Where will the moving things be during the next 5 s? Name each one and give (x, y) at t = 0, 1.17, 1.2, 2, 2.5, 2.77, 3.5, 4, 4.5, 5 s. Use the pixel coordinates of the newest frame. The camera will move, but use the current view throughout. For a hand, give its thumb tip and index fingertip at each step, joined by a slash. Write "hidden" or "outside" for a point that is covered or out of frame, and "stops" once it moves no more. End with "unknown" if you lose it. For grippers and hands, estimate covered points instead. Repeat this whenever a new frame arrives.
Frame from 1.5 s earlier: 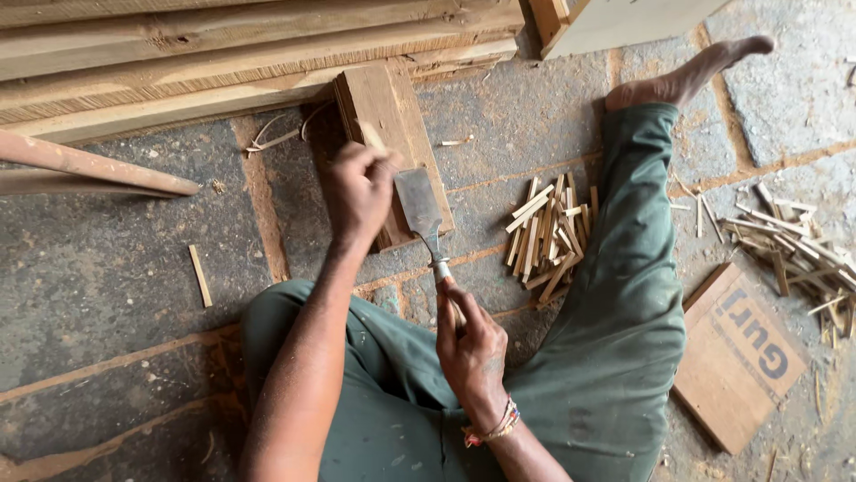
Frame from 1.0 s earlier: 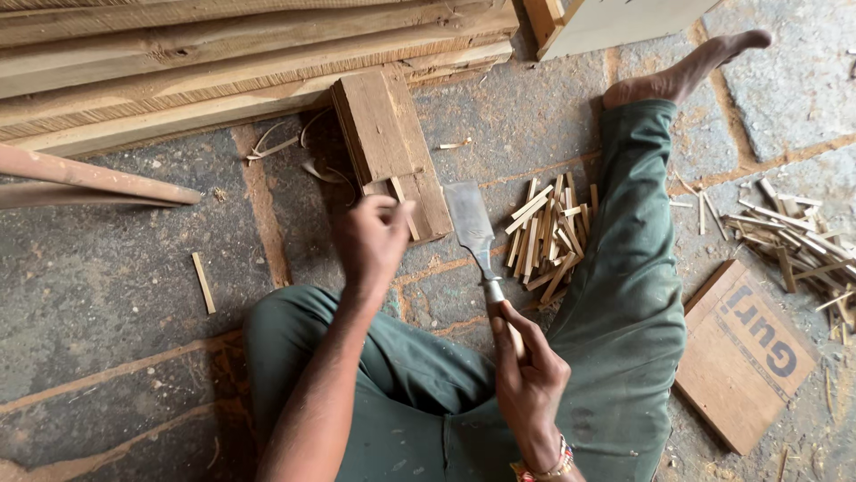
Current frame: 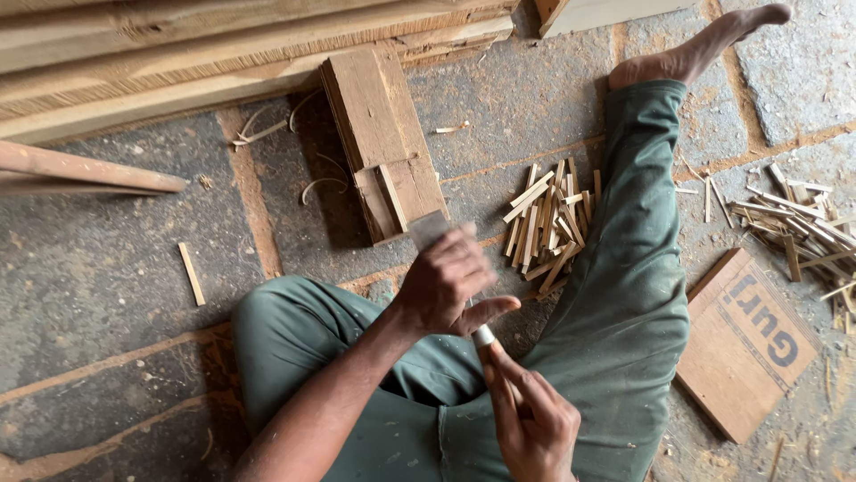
wide chisel with wooden handle: (475, 319) (463, 329) (464, 329) (445, 268) (439, 260) (438, 243) (473, 250) (475, 264) (478, 322) (476, 323)
left hand: (509, 294)/(479, 280) (506, 303)/(506, 242) (507, 303)/(506, 239) (486, 237)/(484, 178) (483, 220)/(478, 163) (488, 193)/(483, 128) (403, 185)/(392, 191) (400, 190)/(393, 195) (520, 306)/(479, 293) (511, 297)/(471, 296)
right hand: (493, 370)/(499, 341) (474, 381)/(479, 355) (475, 379)/(479, 356) (452, 309)/(455, 303) (448, 302)/(452, 298) (442, 283)/(444, 280) (482, 303)/(489, 283) (487, 313)/(495, 293) (495, 378)/(503, 352) (489, 379)/(498, 349)

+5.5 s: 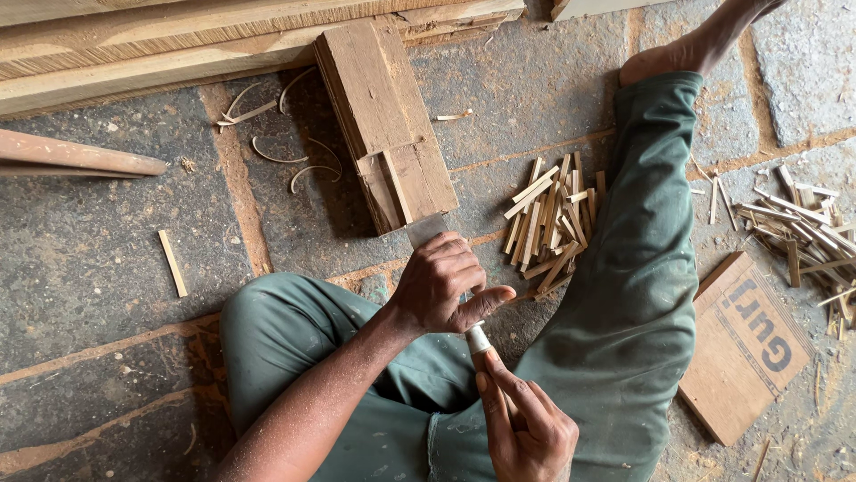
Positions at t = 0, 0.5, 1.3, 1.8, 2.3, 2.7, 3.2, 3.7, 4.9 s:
wide chisel with wooden handle: (472, 323) (473, 321) (469, 323) (466, 326) (437, 245) (450, 244) (504, 226) (483, 234) (483, 283)
left hand: (510, 296)/(469, 294) (512, 297)/(469, 295) (511, 299)/(488, 274) (504, 287)/(501, 224) (480, 207)/(476, 159) (393, 170)/(367, 139) (450, 192)/(359, 155) (440, 201)/(353, 154) (398, 177)/(392, 187)
right hand: (484, 381)/(493, 351) (483, 383)/(492, 354) (480, 381)/(488, 352) (472, 367)/(476, 351) (445, 295)/(447, 283) (464, 290)/(469, 271) (508, 271)/(517, 254) (492, 278)/(499, 259) (494, 333)/(505, 311)

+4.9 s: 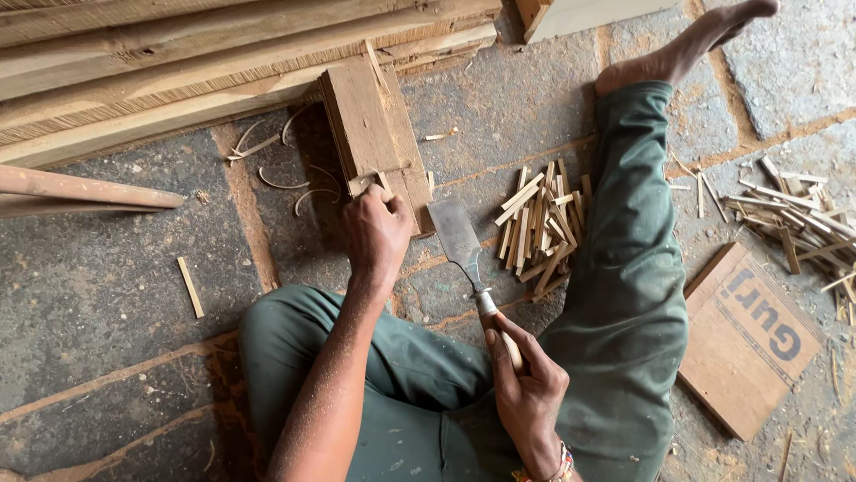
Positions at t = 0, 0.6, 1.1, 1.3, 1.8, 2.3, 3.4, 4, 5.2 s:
wide chisel with wooden handle: (480, 288) (478, 291) (467, 335) (465, 331) (461, 334) (455, 331) (426, 257) (455, 256) (453, 257)
curled wood shaving: hidden hidden hidden hidden hidden hidden (331, 149) (311, 128) (311, 128)
left hand: (395, 196)/(390, 205) (415, 194)/(407, 197) (502, 311)/(463, 309) (501, 305)/(463, 306) (498, 304)/(489, 269) (494, 295)/(489, 245) (352, 149)/(347, 153) (396, 195)/(385, 200) (388, 203)/(379, 210)
right hand: (494, 335)/(503, 313) (494, 342)/(502, 317) (484, 389)/(491, 355) (482, 387)/(489, 351) (473, 388)/(477, 359) (466, 384)/(470, 366) (435, 301)/(438, 287) (463, 297)/(469, 282) (458, 301)/(463, 285)

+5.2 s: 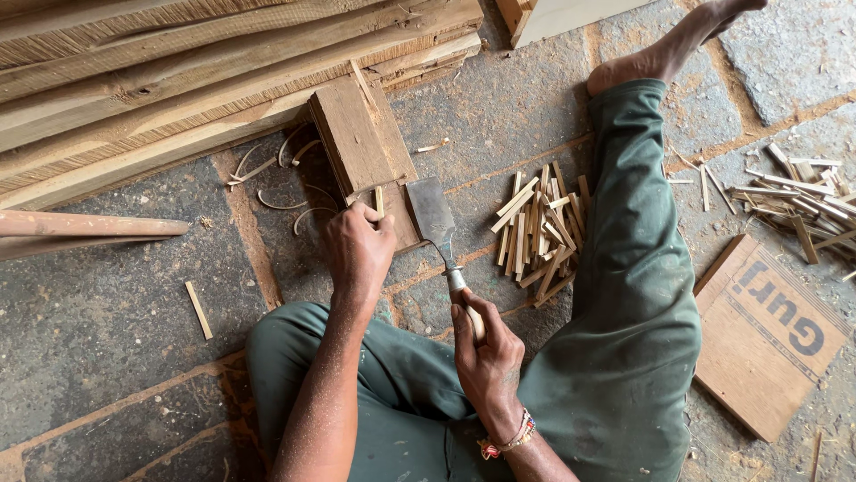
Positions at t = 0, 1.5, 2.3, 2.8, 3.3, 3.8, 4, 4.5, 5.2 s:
wide chisel with wooden handle: (451, 266) (467, 344) (463, 356) (441, 296) (426, 267) (449, 267) (449, 267) (468, 303) (466, 340)
left hand: (386, 216)/(378, 224) (498, 324)/(469, 319) (501, 329)/(499, 271) (479, 266)/(480, 213) (424, 215)/(417, 191) (395, 213)/(389, 220) (386, 216)/(385, 224) (460, 274)/(457, 260) (498, 312)/(476, 311)
right hand: (458, 310)/(463, 294) (482, 396)/(487, 363) (473, 399)/(475, 378) (452, 334)/(453, 324) (439, 309)/(441, 294) (463, 310)/(468, 291) (459, 312)/(464, 293) (486, 358)/(490, 329) (484, 391)/(487, 361)

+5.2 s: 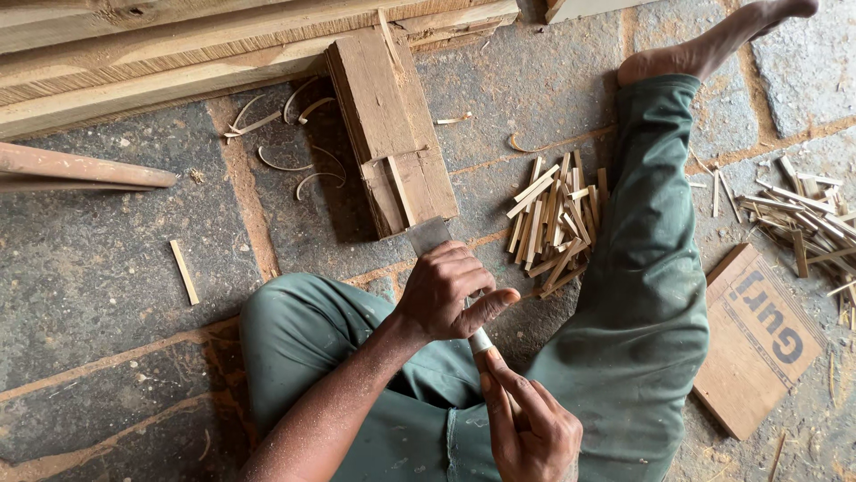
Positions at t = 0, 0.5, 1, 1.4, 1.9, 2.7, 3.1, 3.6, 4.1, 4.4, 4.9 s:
wide chisel with wooden handle: (473, 327) (468, 328) (460, 305) (452, 289) (450, 274) (444, 241) (463, 246) (469, 242) (471, 240) (488, 261) (492, 322)
thin wooden strip: (400, 190) (400, 190) (400, 190) (400, 190) (400, 190) hidden hidden (405, 172) (411, 185) stops
curled wood shaving: hidden hidden hidden hidden hidden hidden (321, 106) hidden hidden hidden (263, 148)
left hand: (512, 301)/(483, 297) (514, 293)/(505, 240) (500, 270)/(500, 208) (498, 250)/(494, 191) (488, 220)/(486, 163) (411, 149)/(398, 135) (332, 129)/(290, 119) (401, 178)/(392, 189) (382, 169)/(381, 172) (312, 148)/(310, 126) (532, 293)/(491, 300)
right hand: (488, 379)/(494, 350) (478, 380)/(482, 354) (470, 355)/(471, 343) (465, 339)/(466, 326) (459, 311)/(460, 306) (450, 284)/(452, 276) (473, 292)/(478, 276) (475, 286)/(482, 271) (478, 284)/(484, 269) (502, 315)/(510, 294) (509, 373)/(517, 344)

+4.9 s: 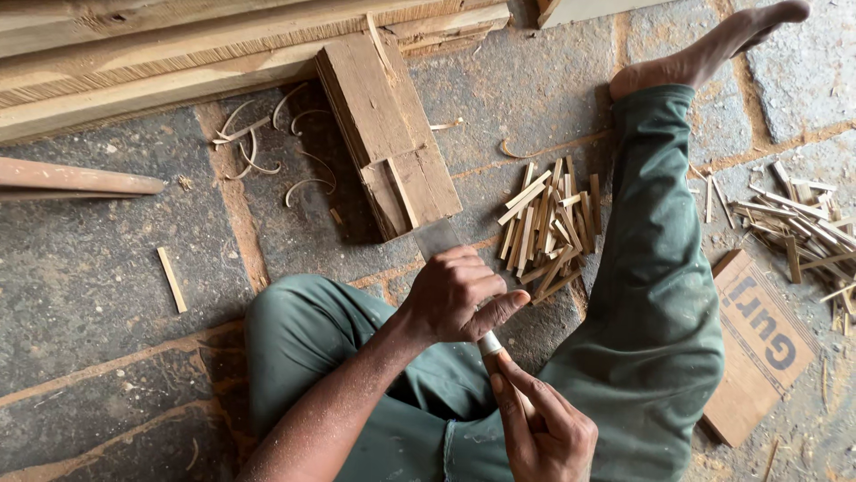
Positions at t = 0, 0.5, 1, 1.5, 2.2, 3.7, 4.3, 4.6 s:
wide chisel with wooden handle: (483, 331) (481, 327) (468, 310) (443, 248) (464, 237) (441, 230) (711, 286) (738, 356)
thin wooden strip: (401, 193) (401, 193) (401, 193) (397, 183) (391, 170) (188, 291) (197, 358) (205, 416)
left hand: (523, 302)/(482, 308) (523, 301)/(506, 285) (511, 271)/(509, 223) (487, 213)/(489, 154) (398, 178)/(390, 181) (172, 273)/(159, 270) (250, 453)/(177, 442) (313, 425)/(291, 450)
right hand: (500, 382)/(508, 352) (495, 381)/(500, 358) (482, 350)/(485, 343) (454, 293)/(455, 287) (473, 280)/(475, 269) (442, 275)/(460, 259) (643, 352)/(696, 331) (675, 403)/(716, 387)

